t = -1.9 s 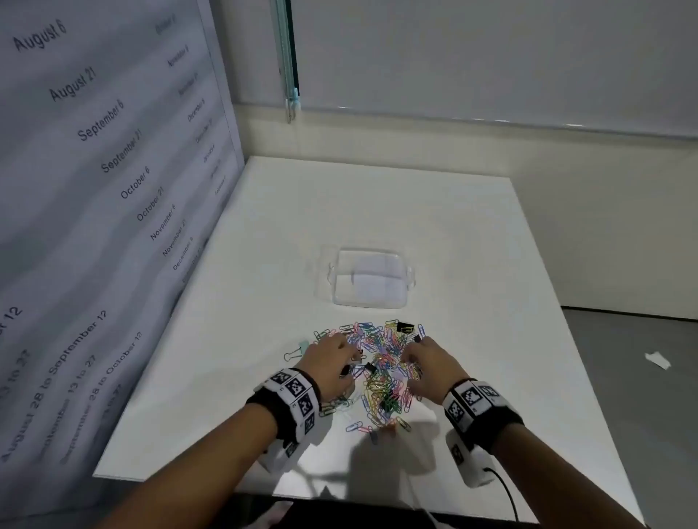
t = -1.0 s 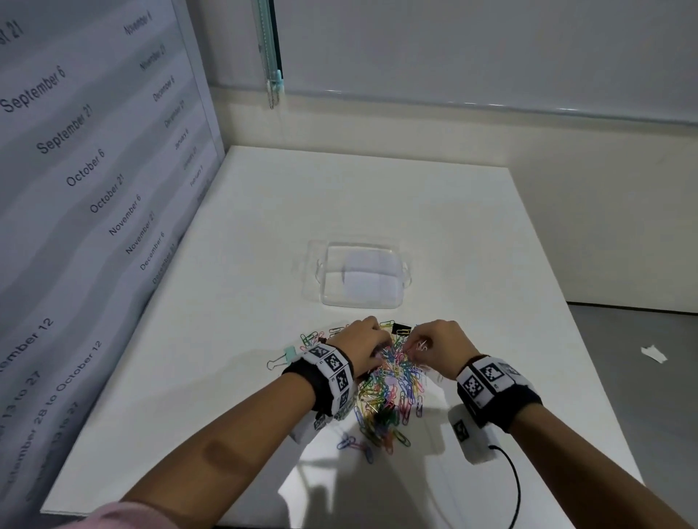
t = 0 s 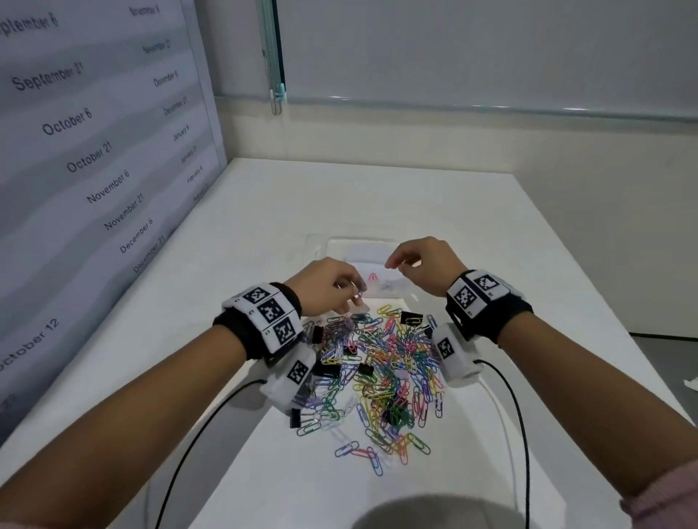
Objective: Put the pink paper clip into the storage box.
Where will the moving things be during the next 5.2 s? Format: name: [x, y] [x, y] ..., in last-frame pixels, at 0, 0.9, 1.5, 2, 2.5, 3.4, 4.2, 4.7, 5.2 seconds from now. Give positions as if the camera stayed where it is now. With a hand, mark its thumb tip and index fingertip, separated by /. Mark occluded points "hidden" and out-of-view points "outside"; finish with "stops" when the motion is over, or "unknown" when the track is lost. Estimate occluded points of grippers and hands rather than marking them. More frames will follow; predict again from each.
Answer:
blue paper clip: [359, 294] [385, 290] [385, 290] hidden hidden hidden hidden hidden hidden
pink paper clip: hidden hidden [398, 272] [387, 292] hidden hidden hidden hidden hidden
blue paper clip: hidden hidden hidden [362, 268] [350, 270] [328, 273] stops
left hand: [351, 287]/[363, 293] [345, 321]/[342, 309] [377, 338]/[387, 326] [358, 261]/[364, 254] [374, 301]/[381, 287] [375, 327]/[380, 320] [349, 266]/[361, 265] [393, 347]/[399, 324] [386, 359]/[396, 341]
right hand: [405, 264]/[388, 268] [398, 340]/[392, 337] [410, 258]/[397, 256] [410, 315]/[402, 310] [424, 387]/[404, 337] [410, 283]/[400, 280] [406, 296]/[397, 297] [425, 391]/[409, 336] [426, 345]/[415, 345]

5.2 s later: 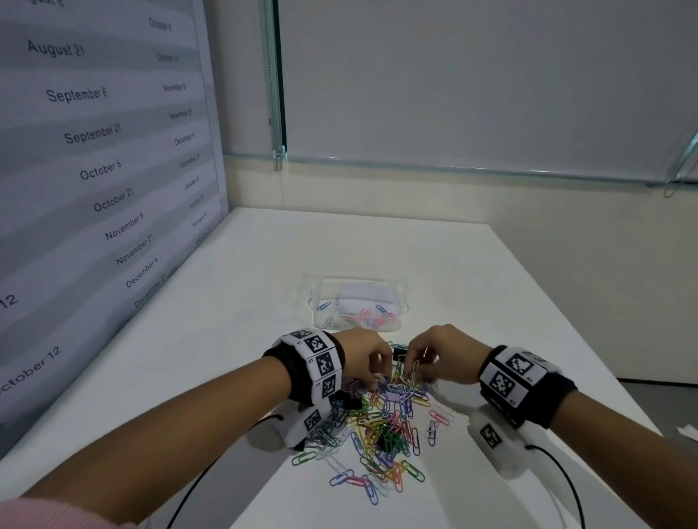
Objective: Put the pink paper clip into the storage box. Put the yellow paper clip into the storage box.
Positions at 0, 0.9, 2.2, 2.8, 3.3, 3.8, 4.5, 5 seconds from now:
left hand: [378, 386]/[388, 370] [348, 292]/[348, 288] [372, 369]/[375, 360] [360, 316]/[361, 310] [350, 312]/[360, 311] [350, 317]/[368, 315] [360, 428]/[375, 412] [383, 466]/[385, 423]
right hand: [416, 372]/[406, 373] [405, 293]/[378, 289] [413, 402]/[404, 368] [408, 383]/[403, 376] [394, 303]/[393, 302] [403, 304]/[389, 300] [416, 456]/[399, 382] [401, 412]/[398, 405]

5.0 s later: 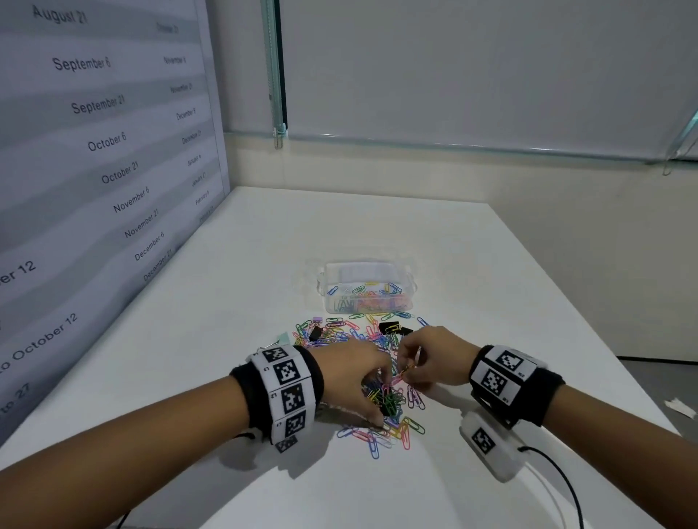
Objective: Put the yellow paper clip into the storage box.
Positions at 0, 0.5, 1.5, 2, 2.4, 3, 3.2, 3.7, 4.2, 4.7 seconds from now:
left hand: [386, 420]/[388, 383] [378, 389]/[392, 373] [368, 355]/[375, 355] [365, 346]/[376, 351] [360, 311]/[384, 315] [349, 258]/[366, 265] [349, 276]/[362, 282] [361, 304]/[369, 294] [362, 345]/[363, 319] [358, 332]/[361, 333]
right hand: [402, 374]/[399, 368] [401, 382]/[394, 352] [400, 326]/[397, 327] [387, 266]/[378, 265] [397, 287]/[390, 291] [374, 368]/[373, 337] [380, 361]/[375, 348] [396, 319]/[393, 318] [388, 278]/[384, 270] [416, 370]/[421, 350]

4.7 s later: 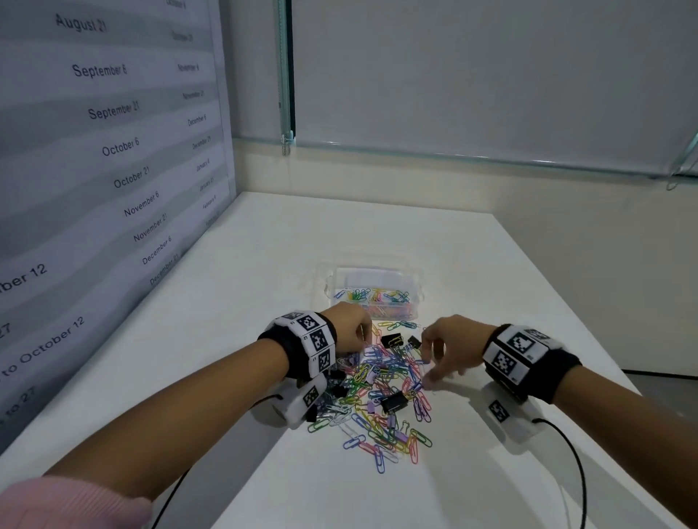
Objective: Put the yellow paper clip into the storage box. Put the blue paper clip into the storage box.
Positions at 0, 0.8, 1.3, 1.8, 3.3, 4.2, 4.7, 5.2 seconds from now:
left hand: [364, 342]/[367, 342] [372, 280]/[376, 279] [365, 288]/[365, 261] [368, 377]/[376, 358] [374, 353]/[376, 350] [367, 307]/[371, 307] [357, 288]/[368, 286] [350, 344]/[362, 321]
right hand: [423, 381]/[428, 361] [410, 360]/[407, 358] [407, 276]/[387, 283] [417, 386]/[400, 365] [418, 276]/[391, 272] [401, 387]/[408, 364] [420, 372]/[417, 369] [403, 278]/[401, 277]

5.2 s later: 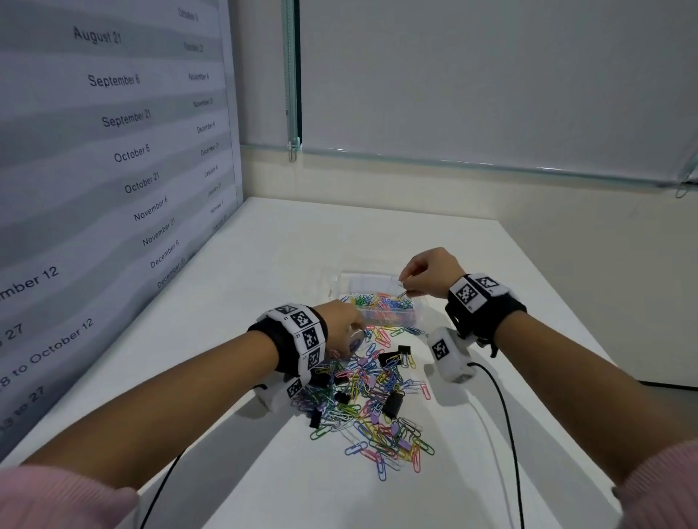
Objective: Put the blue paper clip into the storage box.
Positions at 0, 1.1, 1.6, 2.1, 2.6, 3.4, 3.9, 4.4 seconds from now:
left hand: [353, 350]/[365, 327] [367, 363]/[378, 334] [373, 369]/[369, 343] [372, 350]/[376, 348] [362, 338]/[367, 343] [370, 279]/[383, 283] [378, 393]/[385, 381] [375, 390]/[388, 379]
right hand: [406, 284]/[404, 283] [400, 334]/[395, 331] [384, 366]/[379, 351] [400, 340]/[399, 337] [378, 308]/[379, 298] [408, 340]/[402, 330] [416, 388]/[412, 379] [416, 384]/[414, 375]

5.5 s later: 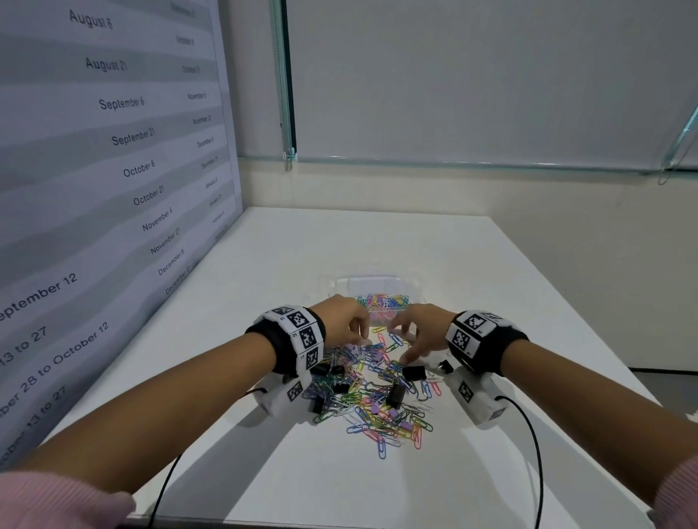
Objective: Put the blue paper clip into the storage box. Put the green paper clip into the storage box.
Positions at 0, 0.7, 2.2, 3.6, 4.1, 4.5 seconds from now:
left hand: [368, 342]/[365, 336] [367, 376]/[380, 350] [382, 322]/[377, 315] [380, 333]/[391, 323] [378, 350]/[390, 347] [370, 379]/[375, 350]
right hand: [399, 364]/[388, 330] [390, 375]/[386, 367] [382, 322]/[385, 318] [448, 328]/[438, 336] [413, 347]/[393, 330] [389, 370]/[383, 349]

